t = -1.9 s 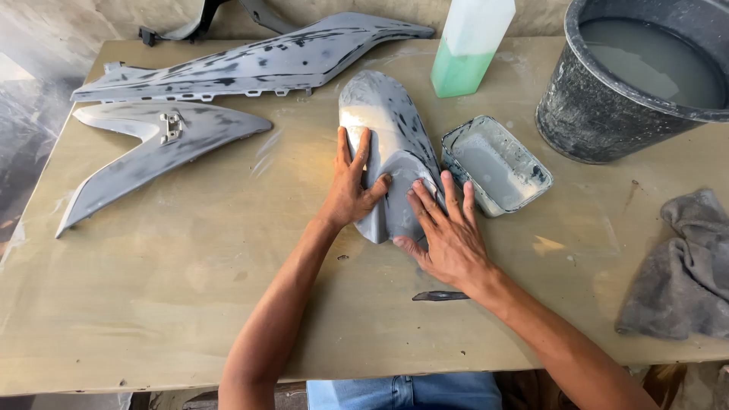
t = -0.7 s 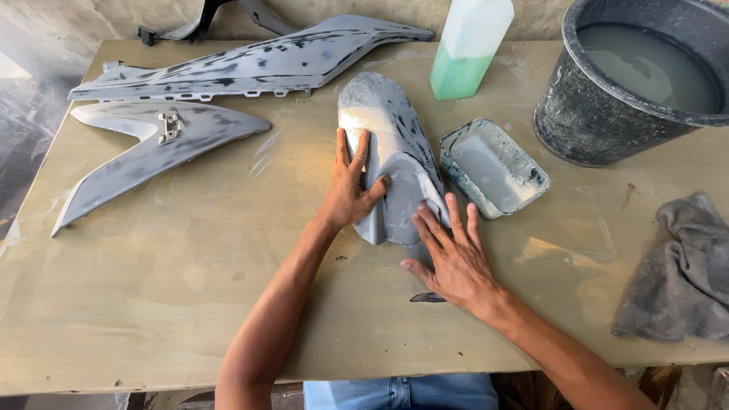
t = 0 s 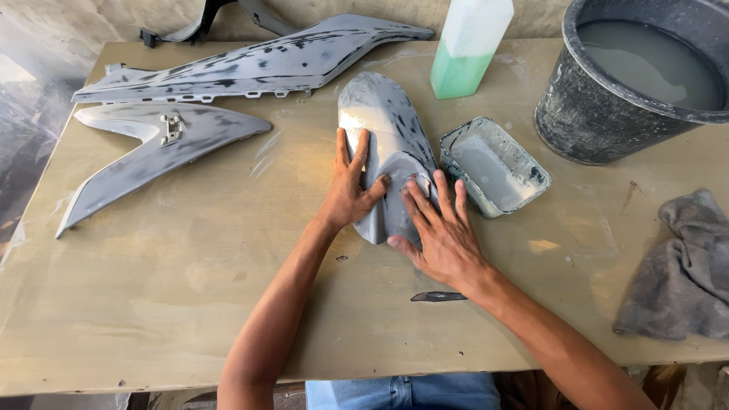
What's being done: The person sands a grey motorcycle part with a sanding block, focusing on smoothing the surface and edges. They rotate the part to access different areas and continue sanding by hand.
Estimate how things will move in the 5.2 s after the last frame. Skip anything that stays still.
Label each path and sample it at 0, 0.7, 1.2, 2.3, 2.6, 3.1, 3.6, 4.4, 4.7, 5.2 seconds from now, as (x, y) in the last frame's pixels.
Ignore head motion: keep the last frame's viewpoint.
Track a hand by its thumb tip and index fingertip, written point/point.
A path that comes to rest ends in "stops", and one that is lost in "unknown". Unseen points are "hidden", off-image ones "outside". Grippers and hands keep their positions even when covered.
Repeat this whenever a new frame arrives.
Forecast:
small folded piece of sandpaper: (420, 182) (432, 204) (430, 194) (423, 175) (425, 186) (427, 181) (423, 178) (416, 182) (409, 178) (416, 183)
right hand: (388, 240)/(405, 193) (401, 261)/(418, 213) (403, 247)/(416, 201) (397, 230)/(410, 183) (409, 244)/(415, 198) (423, 204)/(413, 189) (412, 214)/(407, 186) (418, 226)/(411, 192) (403, 203)/(403, 177) (413, 212)/(408, 182)

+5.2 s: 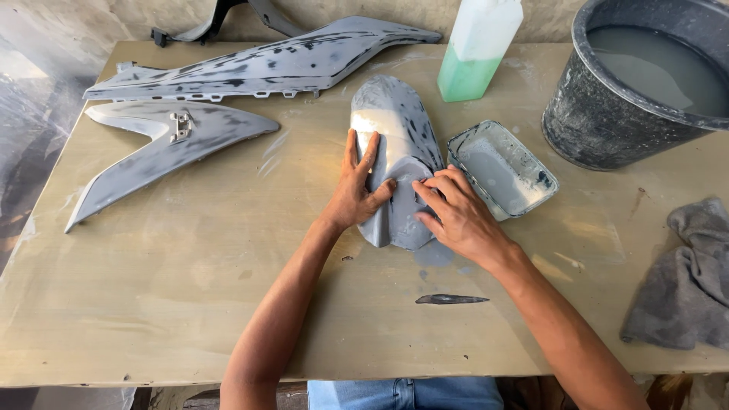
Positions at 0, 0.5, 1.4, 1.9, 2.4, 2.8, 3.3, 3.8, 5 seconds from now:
small folded piece of sandpaper: (420, 184) (429, 196) (458, 151) (416, 184) (428, 186) (427, 185) (422, 184) (419, 180) (427, 190)
right hand: (417, 213)/(413, 183) (440, 217)/(434, 213) (470, 154)/(465, 148) (424, 192)/(414, 183) (421, 196)/(418, 188) (423, 196)/(419, 190) (420, 194)/(415, 188) (417, 191)/(412, 183) (422, 196)/(423, 189)

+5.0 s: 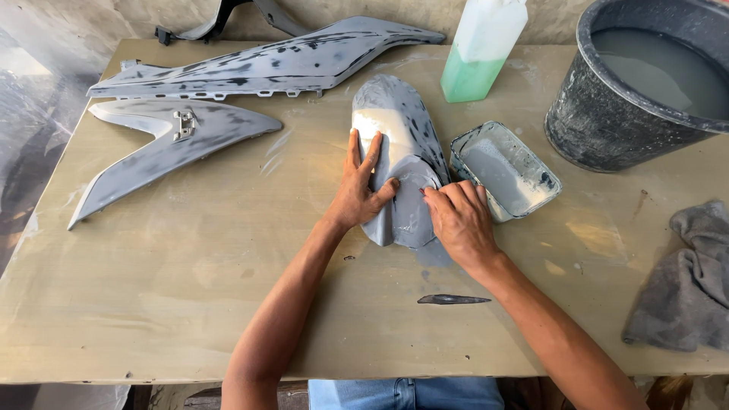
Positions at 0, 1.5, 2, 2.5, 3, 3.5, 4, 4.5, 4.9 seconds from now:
small folded piece of sandpaper: (429, 189) (425, 181) (422, 178) (420, 175) (419, 172) (420, 171) (424, 172) (418, 171) (418, 171)
right hand: (425, 196)/(425, 188) (428, 195)/(420, 184) (427, 193)/(417, 184) (422, 188)/(415, 178) (420, 185)/(414, 174) (419, 185)/(415, 172) (420, 185)/(416, 174) (420, 185)/(413, 174) (416, 181)/(412, 171)

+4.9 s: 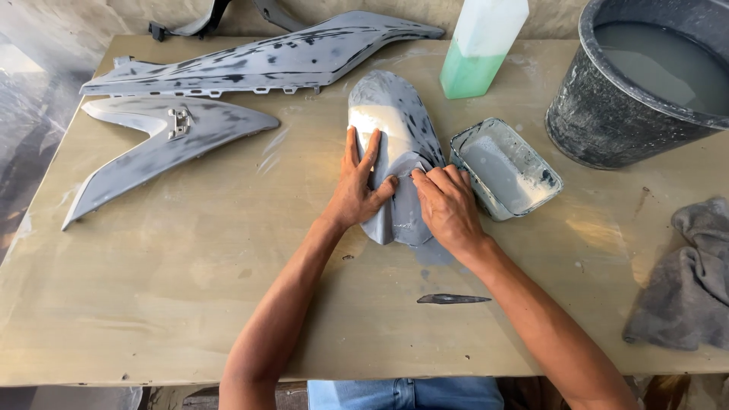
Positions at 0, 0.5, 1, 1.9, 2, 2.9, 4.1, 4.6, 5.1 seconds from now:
small folded piece of sandpaper: (417, 170) (415, 170) (412, 168) (413, 168) (417, 172) (413, 169) (426, 190) (432, 189) (437, 191)
right hand: (415, 180)/(411, 170) (417, 183)/(409, 171) (417, 184)/(407, 171) (419, 184)/(407, 172) (424, 189)/(412, 176) (419, 185)/(409, 171) (430, 204)/(421, 192) (433, 201)/(427, 190) (436, 203)/(432, 191)

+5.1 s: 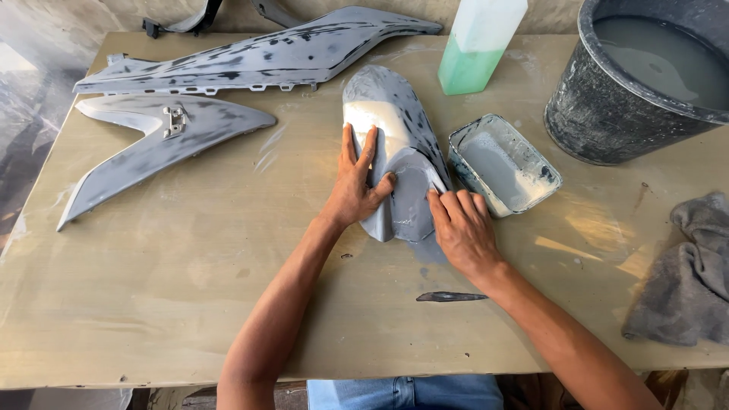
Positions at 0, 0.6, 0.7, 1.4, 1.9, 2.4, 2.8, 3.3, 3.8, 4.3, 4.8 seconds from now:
small folded piece of sandpaper: (435, 189) (430, 184) (427, 178) (422, 168) stops
right hand: (434, 201)/(430, 189) (432, 181)/(437, 166) (430, 176)/(433, 172) (422, 163)/(436, 167) stops

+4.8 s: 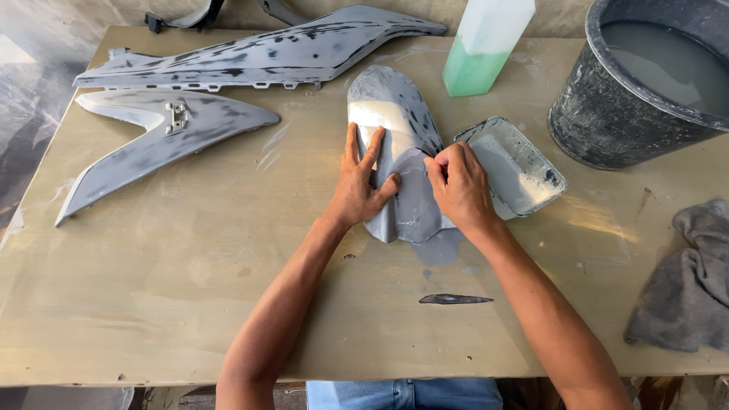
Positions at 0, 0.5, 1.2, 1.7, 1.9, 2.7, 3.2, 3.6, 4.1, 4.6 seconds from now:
small folded piece of sandpaper: (427, 164) (426, 164) (434, 176) (433, 175) (447, 201) (429, 183) (431, 197) (440, 218) (436, 205) (432, 188)
left hand: (398, 180)/(381, 126) (397, 180)/(380, 127) (397, 180)/(379, 125) (395, 179)/(378, 124) (398, 180)/(380, 122) (419, 141)/(389, 107) (422, 150)/(392, 109) (419, 150)/(393, 112) (417, 148)/(397, 116) (410, 140)/(396, 119)
right hand: (428, 159)/(441, 167) (426, 158)/(440, 164) (432, 177)/(448, 180) (434, 174)/(447, 176) (446, 198)/(457, 198) (430, 179)/(438, 180) (435, 195)/(442, 198) (441, 217)/(451, 221) (438, 202)/(446, 206) (433, 186)/(443, 189)

